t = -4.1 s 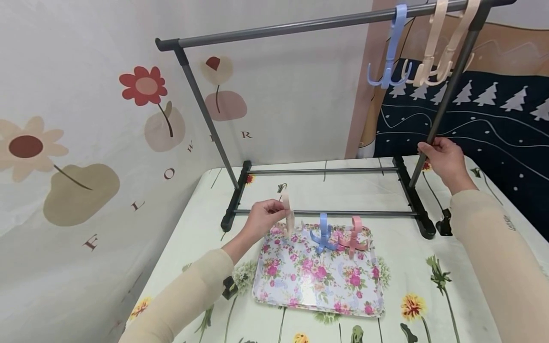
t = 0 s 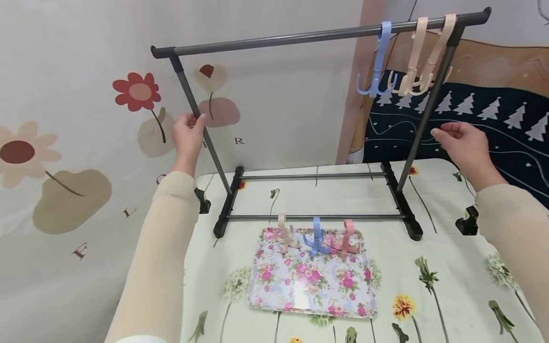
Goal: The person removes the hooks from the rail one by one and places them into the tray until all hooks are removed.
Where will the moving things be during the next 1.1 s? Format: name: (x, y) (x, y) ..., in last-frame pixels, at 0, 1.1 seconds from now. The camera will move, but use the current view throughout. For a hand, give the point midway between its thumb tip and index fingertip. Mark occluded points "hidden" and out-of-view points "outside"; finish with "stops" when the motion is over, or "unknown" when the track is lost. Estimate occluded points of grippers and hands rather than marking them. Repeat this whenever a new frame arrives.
right hand: (432, 127) (431, 80)

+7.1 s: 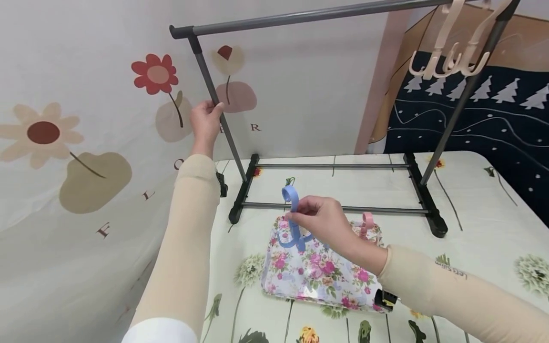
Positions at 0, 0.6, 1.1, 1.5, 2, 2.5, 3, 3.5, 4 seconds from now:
blue plastic hook: (293, 221) (290, 245) (288, 253) (288, 258) stops
right hand: (281, 218) (278, 242) (276, 251) (278, 257) (278, 260) (279, 259) (288, 256) (307, 217) unknown

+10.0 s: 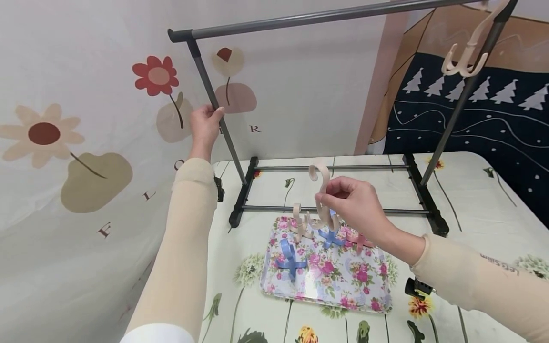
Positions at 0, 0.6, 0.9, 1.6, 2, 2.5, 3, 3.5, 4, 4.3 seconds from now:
beige plastic hook: (323, 200) (320, 227) (321, 239) (322, 257) (322, 259) (324, 262) stops
right hand: (312, 197) (310, 224) (310, 238) (314, 257) (314, 260) (314, 264) (318, 259) (325, 243) (347, 183) (371, 141)

